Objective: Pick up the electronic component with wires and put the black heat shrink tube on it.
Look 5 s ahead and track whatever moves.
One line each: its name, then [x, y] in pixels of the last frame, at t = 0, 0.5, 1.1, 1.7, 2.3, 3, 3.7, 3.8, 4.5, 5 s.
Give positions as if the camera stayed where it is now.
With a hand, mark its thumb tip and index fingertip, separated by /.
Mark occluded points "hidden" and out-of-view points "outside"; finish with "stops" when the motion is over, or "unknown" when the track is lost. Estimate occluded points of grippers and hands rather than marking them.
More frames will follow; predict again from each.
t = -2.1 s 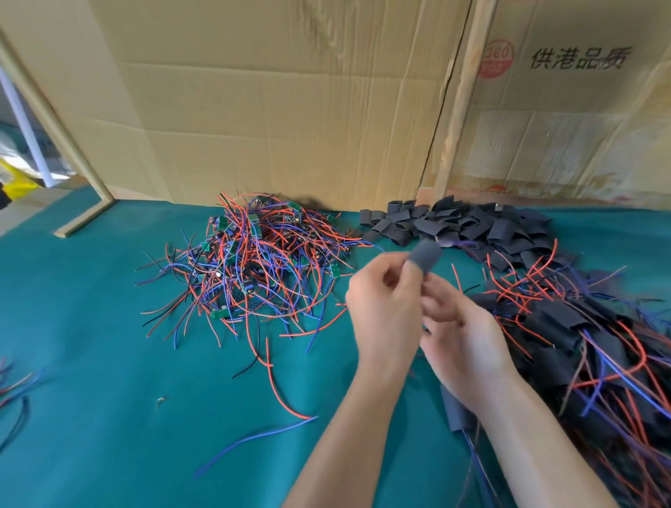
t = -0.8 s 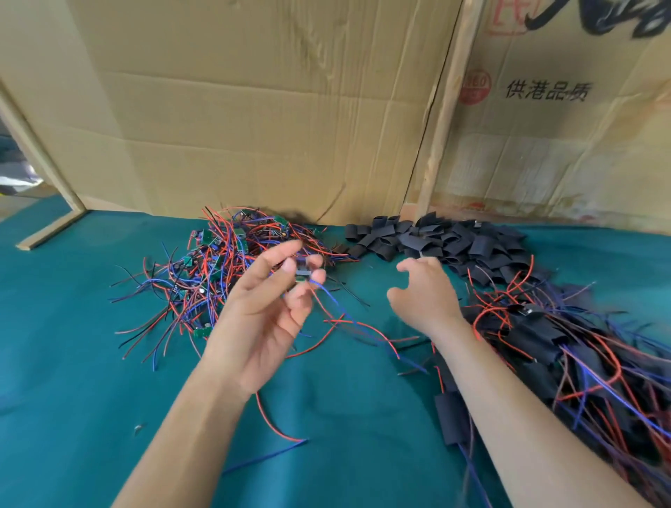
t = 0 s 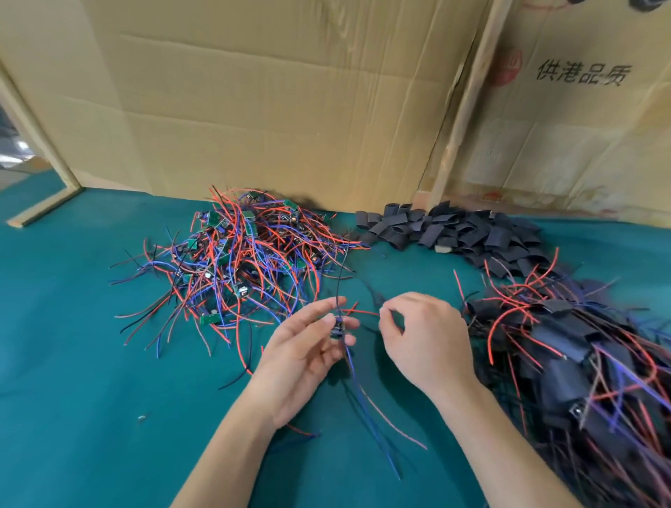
small circuit board with wires: [338, 329] [374, 335] [368, 317] [378, 330] [380, 333] [385, 330] [404, 328] [402, 328] [398, 317] [442, 254]
black heat shrink tube: hidden [387, 311] [382, 317] [476, 251] [453, 252] [431, 279] [421, 311] [421, 312] [403, 310] [444, 250]
left hand: [334, 320]/[346, 303] [365, 324]/[382, 312] [362, 319]/[372, 310] [372, 327]/[384, 321] [380, 330]/[393, 325] [389, 322]/[401, 317] [404, 338]/[388, 292] [406, 335]/[384, 289] [397, 323]/[393, 304] [451, 258]/[452, 257]
right hand: [386, 310]/[388, 318] [396, 311]/[406, 319] [378, 327]/[378, 320] [474, 248]/[481, 242] [448, 255]/[471, 250] [421, 282]/[441, 271] [426, 314]/[424, 295] [427, 315]/[424, 296] [412, 304]/[405, 291] [428, 278]/[419, 281]

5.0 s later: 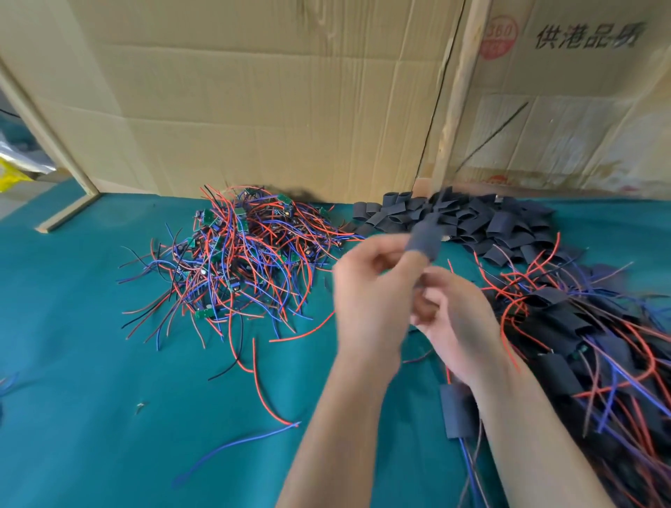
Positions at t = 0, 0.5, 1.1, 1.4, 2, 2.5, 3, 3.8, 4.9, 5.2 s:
small circuit board with wires: hidden hidden hidden hidden hidden hidden [353, 310] [368, 289] [372, 304] [370, 306]
left hand: [426, 248]/[427, 247] [427, 240]/[424, 233] [319, 241]/[328, 251] [382, 322]/[398, 313] [337, 315]/[340, 310] [334, 297]/[343, 295] [365, 300]/[367, 299] [359, 292]/[367, 286] [365, 291]/[373, 303] [363, 295]/[371, 304]
right hand: [415, 268]/[404, 272] [386, 306]/[387, 311] [398, 290]/[391, 289] [378, 288]/[367, 292] [334, 269]/[331, 263] [363, 269]/[389, 280] [377, 378]/[396, 385] [449, 244]/[431, 239] [376, 321]/[373, 305] [394, 306]/[395, 311]

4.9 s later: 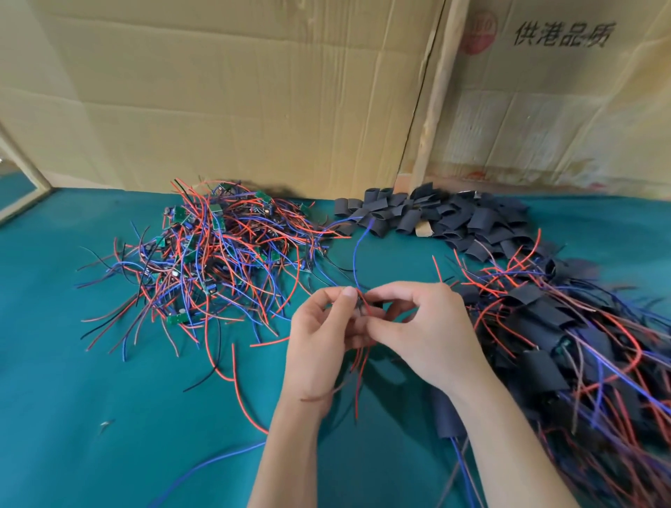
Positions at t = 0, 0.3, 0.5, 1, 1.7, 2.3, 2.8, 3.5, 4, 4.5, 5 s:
small circuit board with wires: [359, 304] [357, 306] [367, 309] [358, 299] [335, 289] [352, 294] [354, 294] [348, 295] [360, 297] [362, 297] [379, 317]
black heat shrink tube: hidden [389, 321] [393, 301] [401, 270] [400, 283] [367, 299] [367, 299] [390, 279] [500, 198] [432, 248] [390, 296]
left hand: [351, 290]/[360, 303] [349, 294]/[358, 304] [363, 301]/[376, 307] [365, 298]/[374, 302] [339, 283]/[352, 292] [353, 291]/[361, 283] [352, 292]/[359, 288] [347, 289]/[360, 287] [361, 295]/[378, 290] [366, 296]/[382, 291] [371, 323]/[393, 299]
right hand: [363, 321]/[360, 305] [382, 305]/[383, 310] [394, 272]/[394, 287] [413, 274]/[410, 257] [403, 283]/[408, 267] [350, 310]/[367, 291] [353, 315]/[366, 294] [383, 293]/[399, 249] [495, 204]/[529, 176] [426, 258]/[448, 226] [398, 306]/[395, 276]

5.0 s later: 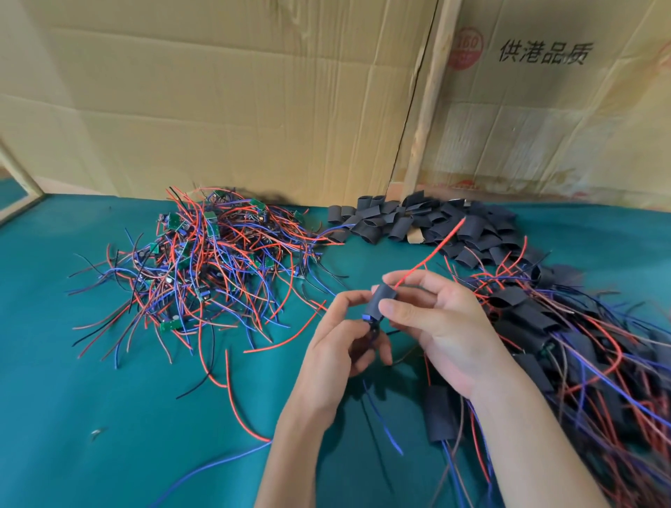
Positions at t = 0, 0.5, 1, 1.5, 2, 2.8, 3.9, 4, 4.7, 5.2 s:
small circuit board with wires: [371, 323] [380, 323] [390, 289] hidden hidden hidden hidden hidden hidden hidden
black heat shrink tube: [382, 302] [383, 309] [390, 283] hidden hidden hidden hidden hidden hidden hidden
small circuit board with wires: hidden hidden hidden hidden [297, 271] hidden [346, 293] [354, 294] [366, 319] [366, 331]
left hand: [364, 329]/[385, 305] [385, 332]/[385, 295] [389, 302]/[400, 319] [353, 313]/[362, 308] [341, 322]/[352, 314] [337, 323]/[349, 314] [336, 304]/[339, 292] [341, 313]/[342, 298] [383, 327]/[381, 303] [356, 305]/[374, 310]
right hand: [389, 312]/[386, 282] [386, 312]/[374, 293] [387, 292]/[382, 269] [586, 281]/[614, 266] [300, 284]/[296, 268] [320, 277]/[325, 275] [345, 298]/[348, 292] [345, 288]/[347, 285] [361, 303]/[360, 298] [394, 241]/[394, 235]

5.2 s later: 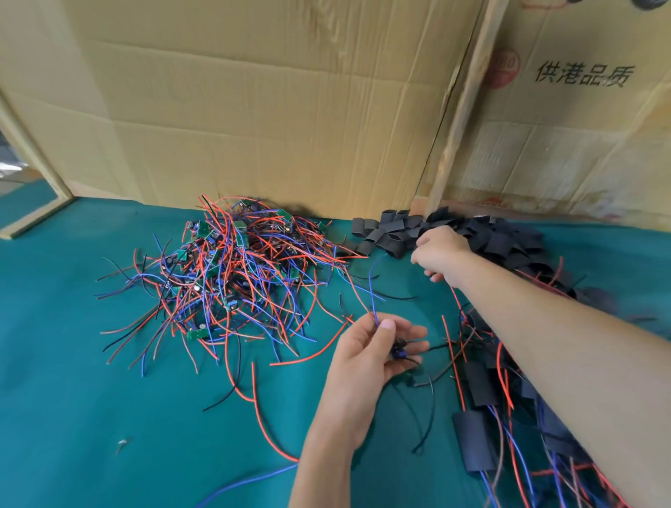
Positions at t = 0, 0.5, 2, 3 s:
small circuit board with wires: [398, 350] [387, 354] [377, 366] [377, 398]
black heat shrink tube: hidden [419, 249] [430, 272] [387, 318]
left hand: [388, 322]/[407, 328] [376, 316]/[400, 322] [368, 310]/[375, 340] [375, 341]/[387, 326]
right hand: [420, 256]/[420, 250] [413, 258]/[422, 239] [434, 266]/[445, 264] [385, 323]/[386, 297]

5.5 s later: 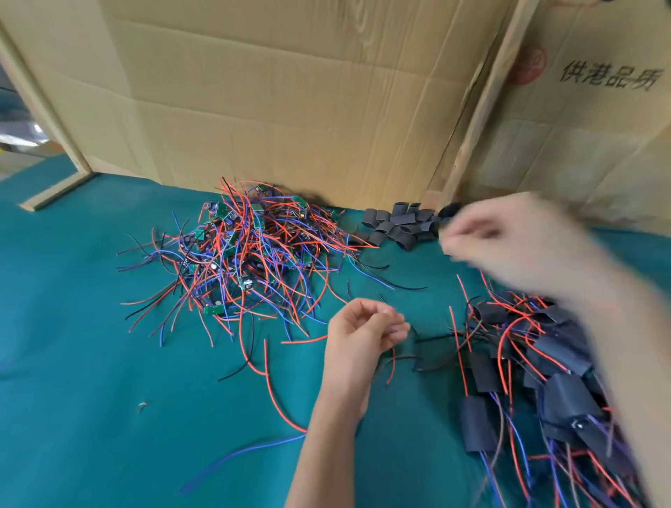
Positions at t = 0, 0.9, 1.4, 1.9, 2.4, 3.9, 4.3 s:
small circuit board with wires: hidden [388, 279] [390, 317] [394, 321] [396, 317] [397, 330] [398, 333]
black heat shrink tube: hidden hidden hidden [410, 240] [415, 250] [421, 307] [474, 271]
left hand: [387, 318]/[393, 317] [374, 303]/[377, 296] [385, 307]/[387, 300] [381, 312]/[394, 310] [379, 321]/[405, 310] [398, 312]/[409, 320] [400, 316]/[412, 318]
right hand: [440, 243]/[432, 241] [383, 286]/[393, 279] [438, 254]/[432, 250] [412, 248]/[408, 234] [406, 263]/[402, 251] [414, 316]/[414, 290] [461, 275]/[477, 254]

